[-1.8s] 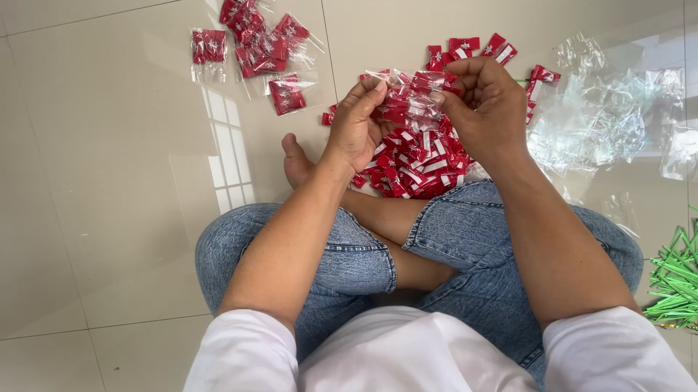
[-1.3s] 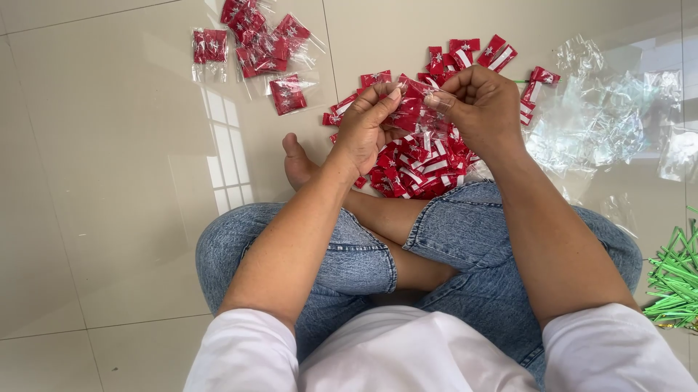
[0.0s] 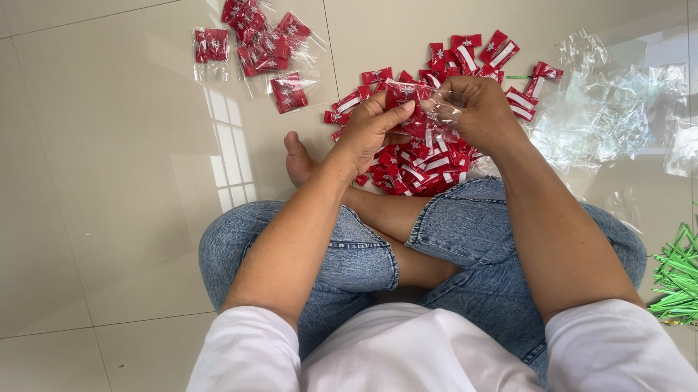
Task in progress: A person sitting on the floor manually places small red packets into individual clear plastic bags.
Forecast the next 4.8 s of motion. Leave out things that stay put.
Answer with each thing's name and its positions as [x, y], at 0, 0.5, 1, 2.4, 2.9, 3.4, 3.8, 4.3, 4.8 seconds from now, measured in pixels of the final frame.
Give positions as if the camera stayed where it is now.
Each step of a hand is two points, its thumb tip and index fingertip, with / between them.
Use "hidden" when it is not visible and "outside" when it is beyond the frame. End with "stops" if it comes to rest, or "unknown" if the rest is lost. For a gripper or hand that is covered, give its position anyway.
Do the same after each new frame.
clear plastic bag of red packets: [417, 109] [409, 107] [414, 102] [284, 65] stops
small clear plastic bag: hidden hidden hidden hidden [527, 90] [457, 125] [419, 132] [404, 116] [400, 114]
left hand: [408, 107]/[413, 102] [403, 105]/[401, 98] [398, 99]/[402, 86] [410, 157]/[403, 134] [408, 157]/[403, 134] [441, 122]/[434, 89] [425, 103]/[428, 114] [394, 86]/[400, 104] [387, 84]/[389, 101]
right hand: [424, 106]/[433, 108] [426, 115]/[426, 114] [415, 114]/[427, 115] [501, 109]/[529, 67] [530, 104]/[545, 98] [472, 126]/[475, 124] [424, 127]/[440, 134] [406, 120]/[414, 101] [401, 120]/[409, 110]

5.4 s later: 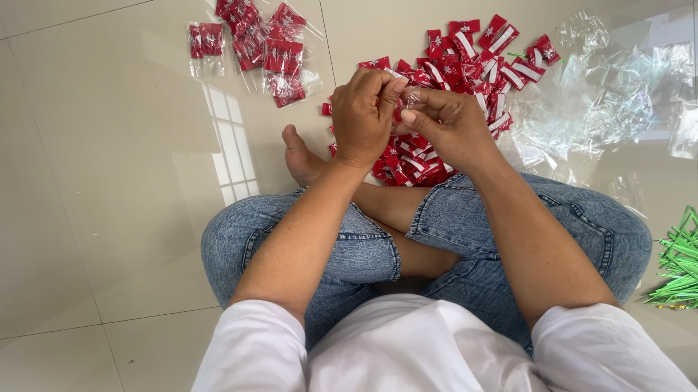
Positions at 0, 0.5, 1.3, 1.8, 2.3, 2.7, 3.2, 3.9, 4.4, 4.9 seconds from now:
small clear plastic bag: [406, 105] [363, 92] [365, 88] [335, 86] [340, 87] [350, 97] [386, 92] [400, 92] [421, 97] [388, 82]
small red packet: hidden hidden hidden hidden hidden [388, 106] [399, 93] [405, 87] [407, 92] [382, 88]
left hand: [405, 80]/[395, 92] [342, 60]/[350, 38] [341, 63]/[359, 49] [297, 57]/[313, 51] [298, 57]/[318, 52] [304, 69]/[331, 63] [342, 74]/[367, 48] [386, 82]/[384, 69] [406, 86]/[410, 76] [359, 75]/[367, 70]
right hand: [405, 121]/[400, 93] [380, 157]/[370, 114] [393, 166]/[360, 108] [405, 146]/[394, 109] [438, 101]/[436, 99] [395, 114]/[397, 106] [411, 105]/[432, 95] [411, 104]/[419, 81] [423, 92]/[431, 81] [437, 86]/[438, 71]

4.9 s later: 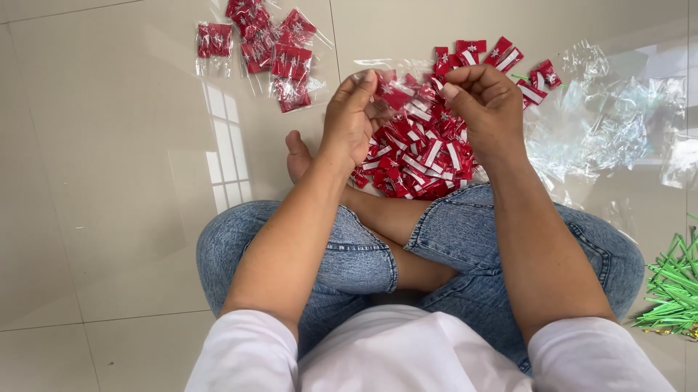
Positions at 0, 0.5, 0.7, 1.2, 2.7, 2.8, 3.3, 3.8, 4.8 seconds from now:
small clear plastic bag: [399, 87] [402, 90] [394, 85] [400, 90] [406, 100] [406, 98] [413, 98] [410, 86] [381, 72]
small red packet: [393, 93] [396, 97] [393, 94] [396, 97] [399, 109] [397, 106] [402, 103] [401, 96] [377, 86]
left hand: [371, 78]/[378, 73] [374, 78]/[381, 74] [367, 76]/[374, 71] [373, 78]/[381, 75] [384, 81]/[388, 84] [385, 77]/[390, 79] [390, 82]/[403, 72] [387, 88]/[392, 79] [360, 76]/[360, 74]
right hand: [448, 94]/[450, 79] [433, 100]/[432, 91] [437, 102]/[431, 75] [419, 117]/[413, 101] [430, 126]/[420, 106] [428, 127]/[418, 106] [427, 124]/[419, 104] [417, 127]/[410, 106] [449, 114]/[441, 101]

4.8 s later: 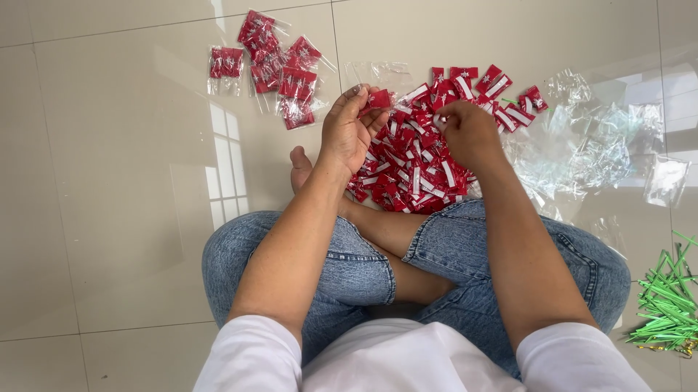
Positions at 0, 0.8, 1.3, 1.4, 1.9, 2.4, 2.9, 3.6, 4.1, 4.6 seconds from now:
small clear plastic bag: [382, 87] [394, 96] [406, 103] [411, 106] [423, 114] [420, 114] [418, 110] [400, 106] [380, 92] [370, 88]
small red packet: [377, 100] [386, 104] [395, 113] [403, 118] hidden hidden hidden hidden hidden hidden
small red packet: [441, 120] [448, 89] [442, 90] [436, 93] [428, 105] hidden hidden hidden hidden hidden
left hand: [361, 90]/[362, 89] [371, 98]/[376, 96] [383, 104]/[388, 100] [392, 107]/[397, 102] [408, 116]/[410, 108] [408, 110]/[409, 102] [411, 113]/[409, 97] [394, 104]/[393, 94] [367, 89]/[367, 90] [356, 86]/[358, 88]
right hand: [445, 128]/[438, 116] [453, 97]/[457, 86] [447, 107]/[451, 95] [448, 105]/[452, 100] [434, 124]/[445, 109] [429, 116]/[431, 111] [425, 119]/[427, 114] [415, 127]/[422, 124] [428, 147]/[427, 118] [463, 124]/[445, 118]

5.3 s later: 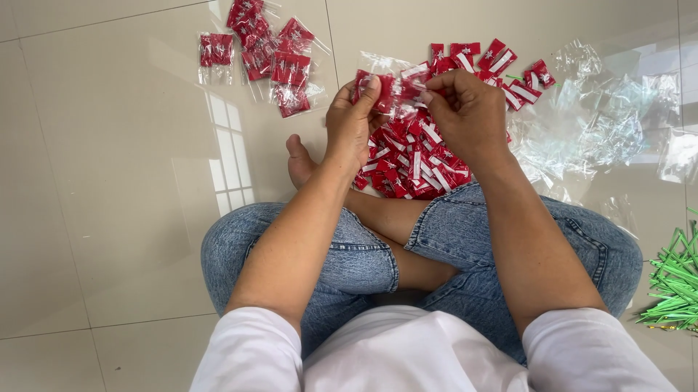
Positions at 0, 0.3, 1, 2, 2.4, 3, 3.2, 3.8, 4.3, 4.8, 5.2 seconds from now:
small clear plastic bag: [389, 87] [402, 93] [413, 110] [415, 108] [422, 120] [414, 114] [411, 112] [415, 121] [407, 112] [341, 106] [231, 46]
left hand: [373, 83]/[374, 82] [385, 89]/[389, 87] [402, 101]/[403, 94] [403, 103]/[406, 98] [411, 116]/[415, 112] [404, 110]/[402, 103] [407, 107]/[406, 102] [399, 101]/[404, 99] [383, 92]/[389, 91] [390, 69]/[365, 36] [365, 61]/[341, 29]
right hand: [428, 95]/[427, 88] [433, 92]/[451, 54] [425, 103]/[427, 107] [427, 110]/[427, 107] [425, 105]/[435, 111] [451, 101]/[435, 95] [436, 89]/[431, 80] [421, 114]/[426, 111] [428, 111]/[430, 103] [389, 124]/[382, 120] [346, 158]/[346, 140]

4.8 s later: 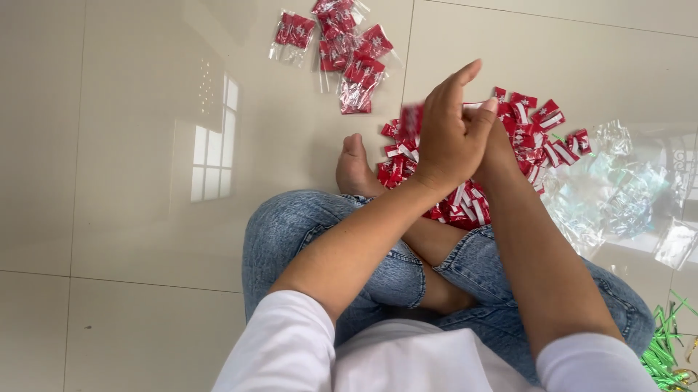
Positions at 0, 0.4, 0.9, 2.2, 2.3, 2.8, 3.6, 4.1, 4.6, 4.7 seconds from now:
small clear plastic bag: [414, 120] [326, 36] stops
small clear plastic bag: hidden hidden hidden [574, 199] [578, 198] [551, 159] [507, 153] [506, 141] stops
left hand: [493, 102]/[476, 65] [471, 88]/[453, 53] [429, 85]/[421, 60] [460, 117]/[465, 105] [463, 114]/[466, 103] [508, 172]/[496, 133] [498, 153]/[500, 135] [490, 144]/[486, 141] [484, 134]/[488, 125] [485, 137]/[491, 127]
right hand: [453, 148]/[444, 143] [396, 169]/[398, 152] [451, 206]/[448, 182] [606, 189]/[624, 188] [621, 185]/[631, 195] [590, 162]/[593, 159] [520, 149]/[533, 146] [529, 138]/[540, 141] [519, 147]/[526, 137] [515, 150]/[520, 139]

